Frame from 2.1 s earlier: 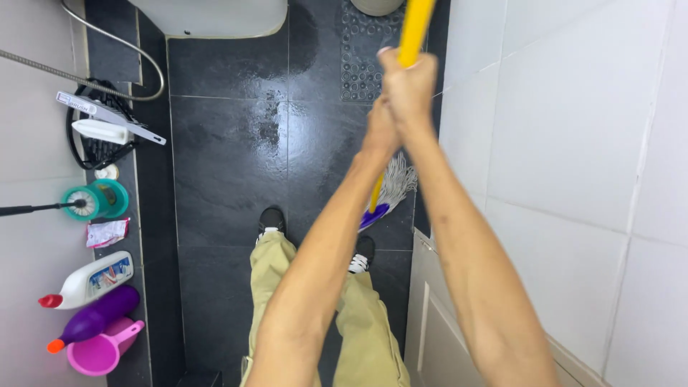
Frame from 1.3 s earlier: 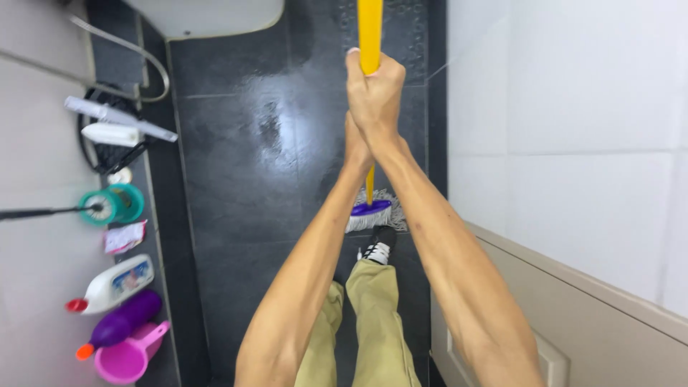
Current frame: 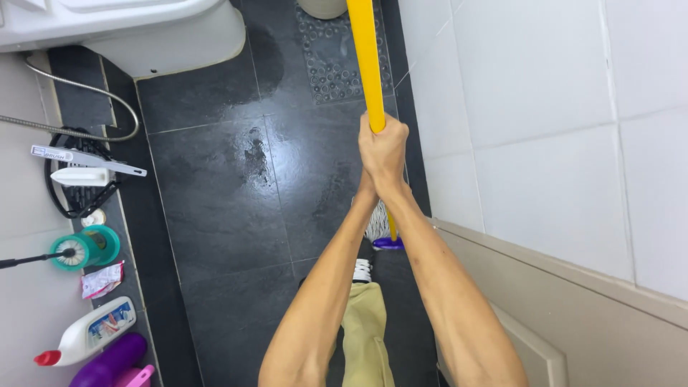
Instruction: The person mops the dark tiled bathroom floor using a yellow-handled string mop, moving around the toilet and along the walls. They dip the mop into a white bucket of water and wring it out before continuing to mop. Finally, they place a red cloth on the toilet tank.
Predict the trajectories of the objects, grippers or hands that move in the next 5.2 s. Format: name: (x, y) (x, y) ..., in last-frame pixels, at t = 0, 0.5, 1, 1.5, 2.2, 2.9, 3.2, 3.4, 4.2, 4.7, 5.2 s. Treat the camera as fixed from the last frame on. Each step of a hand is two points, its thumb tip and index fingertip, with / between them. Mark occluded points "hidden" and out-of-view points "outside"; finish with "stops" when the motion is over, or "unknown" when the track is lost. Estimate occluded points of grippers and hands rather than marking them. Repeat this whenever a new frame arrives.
yellow-handled string mop: (378, 131) (405, 81) (421, 61) (417, 84) (350, 20) outside outside outside outside outside outside
left hand: (391, 143)/(394, 138) (413, 88)/(415, 91) (419, 74)/(416, 71) (413, 116)/(413, 115) (381, 73)/(375, 54) outside outside outside outside outside outside
right hand: (366, 115)/(368, 139) (392, 15)/(391, 47) (412, 6)/(414, 40) (406, 57)/(408, 82) (326, 32)/(337, 49) outside unknown

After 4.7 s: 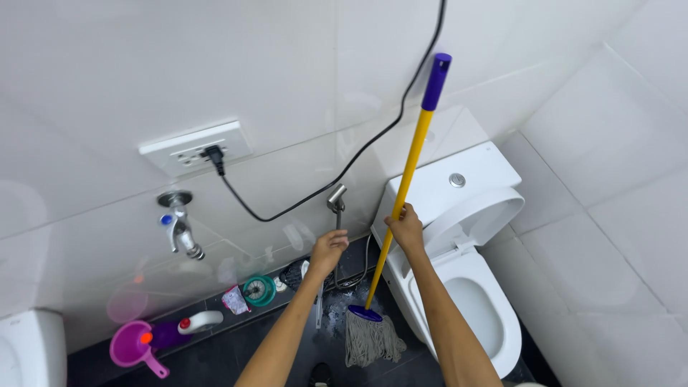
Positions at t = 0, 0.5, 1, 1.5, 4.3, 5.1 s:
left hand: (346, 242)/(346, 230) (313, 293)/(308, 280) outside/(269, 370) outside outside outside
right hand: (385, 216)/(401, 203) (393, 259)/(394, 242) (391, 314)/(391, 293) (352, 329)/(353, 306) outside (135, 92)/(105, 33)

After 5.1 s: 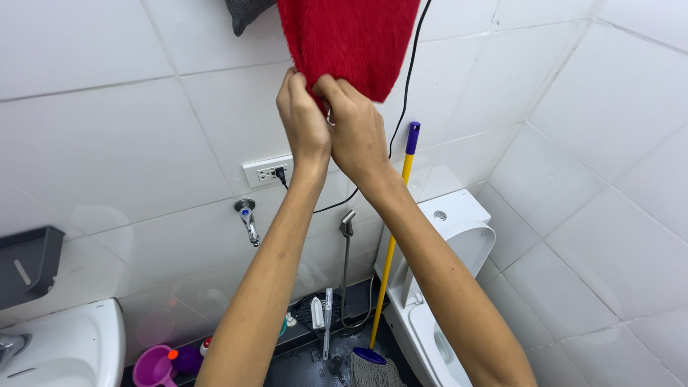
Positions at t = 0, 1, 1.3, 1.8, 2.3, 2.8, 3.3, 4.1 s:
red cloth: (348, 43) (336, 155) (388, 176) (433, 295) (430, 301) (444, 262) (418, 238) (428, 227)
left hand: (301, 73)/(322, 85) (326, 141)/(335, 129) (384, 182)/(382, 151) (409, 283)/(412, 274) (425, 288)/(433, 285) (411, 262)/(415, 257) (416, 238)/(416, 229) (401, 215)/(394, 205)
right hand: (318, 107)/(320, 93) (354, 136)/(350, 140) (411, 177)/(410, 168) (452, 283)/(447, 277) (430, 282)/(440, 276) (448, 246)/(451, 245) (423, 236)/(434, 229) (418, 198)/(430, 190)

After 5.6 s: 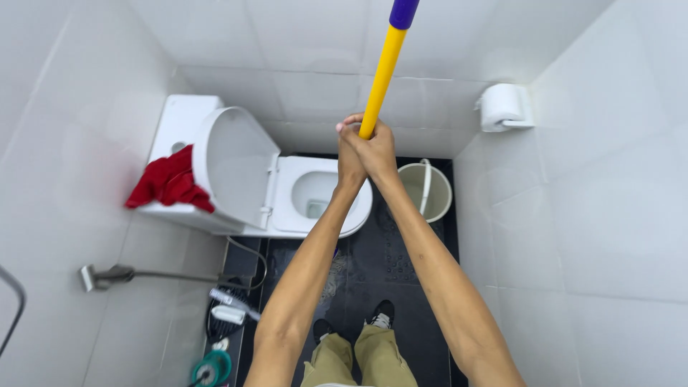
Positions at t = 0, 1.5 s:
yellow-handled string mop: (357, 161) (436, 123)
left hand: (371, 127)/(369, 133) (514, 17)/(494, 51)
right hand: (341, 125)/(349, 129) (420, 134)/(425, 119)

